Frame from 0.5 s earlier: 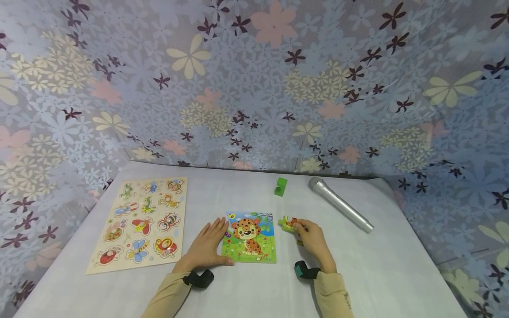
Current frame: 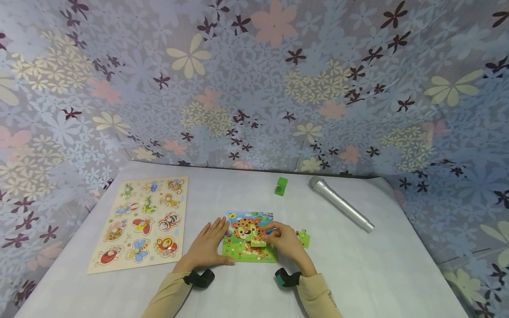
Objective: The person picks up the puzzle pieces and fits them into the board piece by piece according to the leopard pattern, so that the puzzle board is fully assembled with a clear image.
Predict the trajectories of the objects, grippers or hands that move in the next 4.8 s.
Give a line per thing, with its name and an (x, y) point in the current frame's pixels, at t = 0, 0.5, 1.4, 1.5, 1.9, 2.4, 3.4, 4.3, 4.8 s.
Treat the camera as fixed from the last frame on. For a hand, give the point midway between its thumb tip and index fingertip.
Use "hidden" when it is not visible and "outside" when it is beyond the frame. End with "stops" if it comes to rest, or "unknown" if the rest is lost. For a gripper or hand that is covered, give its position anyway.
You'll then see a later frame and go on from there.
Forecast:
green jigsaw piece with leopard paws: (258, 238) (250, 248) stops
green jigsaw piece with leopard tail: (303, 238) (303, 238) (303, 238) (303, 238) (303, 238) (303, 238) (298, 231) (267, 250) (267, 251)
right hand: (268, 233) (256, 241) (260, 245) (260, 246) (266, 240) (312, 225) (305, 230) (277, 242) (275, 245)

